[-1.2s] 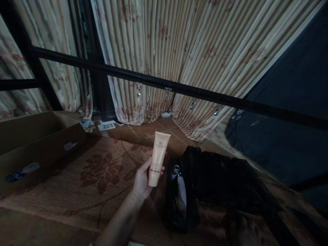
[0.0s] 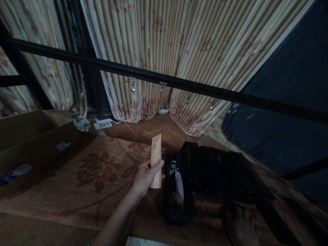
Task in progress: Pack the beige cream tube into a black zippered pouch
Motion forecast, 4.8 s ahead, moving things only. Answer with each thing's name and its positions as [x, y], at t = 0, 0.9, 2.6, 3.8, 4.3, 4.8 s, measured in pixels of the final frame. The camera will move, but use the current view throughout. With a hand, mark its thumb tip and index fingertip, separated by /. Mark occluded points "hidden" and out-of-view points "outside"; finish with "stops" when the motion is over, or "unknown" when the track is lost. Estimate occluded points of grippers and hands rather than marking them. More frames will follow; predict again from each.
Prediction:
beige cream tube: [156, 160] [156, 163] [148, 171] [170, 189] [172, 184] hidden
left hand: [163, 161]/[161, 163] [152, 156]/[162, 162] [148, 155]/[160, 163] [176, 170]/[169, 161] [176, 167]/[171, 158] unknown

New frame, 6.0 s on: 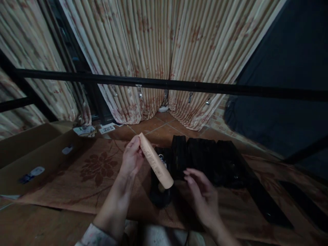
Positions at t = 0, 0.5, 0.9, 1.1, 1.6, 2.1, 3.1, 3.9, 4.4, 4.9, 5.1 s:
beige cream tube: [155, 161] [155, 154] [156, 153] [159, 158] [165, 158] [163, 163] [162, 170] [165, 171] [168, 169] [177, 161] [172, 163]
left hand: [141, 139]/[143, 141] [142, 139]/[150, 137] [153, 150]/[156, 147] [158, 151]/[159, 149] [165, 158]/[165, 149] [165, 158]/[166, 153] [164, 156]/[165, 158] [165, 156]/[164, 165] [166, 162]/[167, 166] [170, 182]/[173, 171] [170, 180]/[173, 170]
right hand: [190, 181]/[187, 173] [162, 170]/[167, 157] [161, 171]/[165, 157] [158, 173]/[161, 159] [161, 171]/[161, 162] [161, 173]/[161, 164] [165, 167]/[165, 170] [171, 160]/[174, 170] [177, 156]/[177, 167] [190, 152]/[186, 160] [182, 153]/[179, 159]

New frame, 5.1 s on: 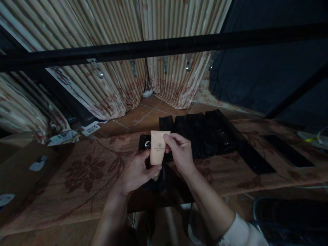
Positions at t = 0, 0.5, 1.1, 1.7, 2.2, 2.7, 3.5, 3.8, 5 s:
beige cream tube: [158, 150] [154, 159] [152, 161] [149, 161] [147, 164] [145, 163] [145, 163] [144, 160] [142, 149]
left hand: [160, 167]/[162, 156] [145, 156]/[147, 148] [141, 160]/[142, 143] [142, 152]/[141, 144] [140, 157]/[139, 148] [140, 155]/[135, 145] [143, 153]/[142, 148] [146, 147]/[137, 139] [155, 158]/[158, 139]
right hand: [166, 136]/[165, 143] [158, 143]/[160, 151] [154, 147]/[155, 142] [159, 145]/[156, 146] [154, 162]/[149, 152] [161, 158]/[149, 152] [154, 171]/[143, 163] [154, 170]/[143, 149] [161, 150]/[154, 148]

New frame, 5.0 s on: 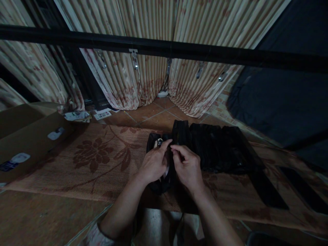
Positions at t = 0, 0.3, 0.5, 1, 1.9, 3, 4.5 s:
beige cream tube: [156, 146] [156, 151] [156, 155] [156, 164] [156, 165] [158, 174] hidden
left hand: [165, 157]/[172, 140] [163, 153]/[170, 138] [160, 154]/[164, 137] [150, 153]/[151, 137] [150, 151]/[147, 136] [165, 148]/[168, 142] [165, 147]/[165, 140]

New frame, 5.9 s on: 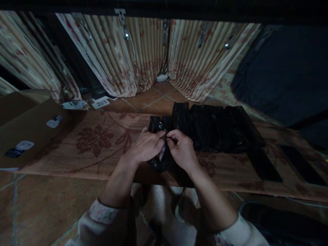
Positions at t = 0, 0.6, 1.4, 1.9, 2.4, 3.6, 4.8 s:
left hand: [162, 139]/[167, 137] [160, 142]/[161, 149] [162, 138]/[167, 136] [162, 140]/[166, 123] [167, 135]/[169, 126] [165, 136]/[169, 129] [149, 127]/[147, 121]
right hand: [169, 140]/[165, 138] [168, 139]/[164, 138] [170, 138]/[165, 135] [169, 137]/[165, 134] [181, 161]/[179, 163] [155, 176]/[157, 184] [164, 165]/[163, 168]

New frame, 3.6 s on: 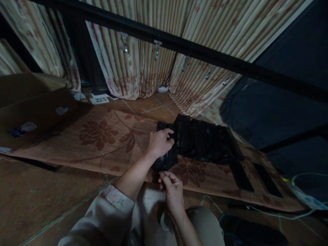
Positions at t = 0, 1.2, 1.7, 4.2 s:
black zippered pouch: [165, 148] [168, 146] [168, 146] [164, 141]
left hand: [171, 139]/[175, 134] [159, 130]/[157, 125] [166, 139]/[163, 142] [163, 162]/[163, 153]
right hand: [162, 172]/[160, 180] [171, 162]/[169, 166] [172, 158]/[168, 161] [165, 164]/[162, 158]

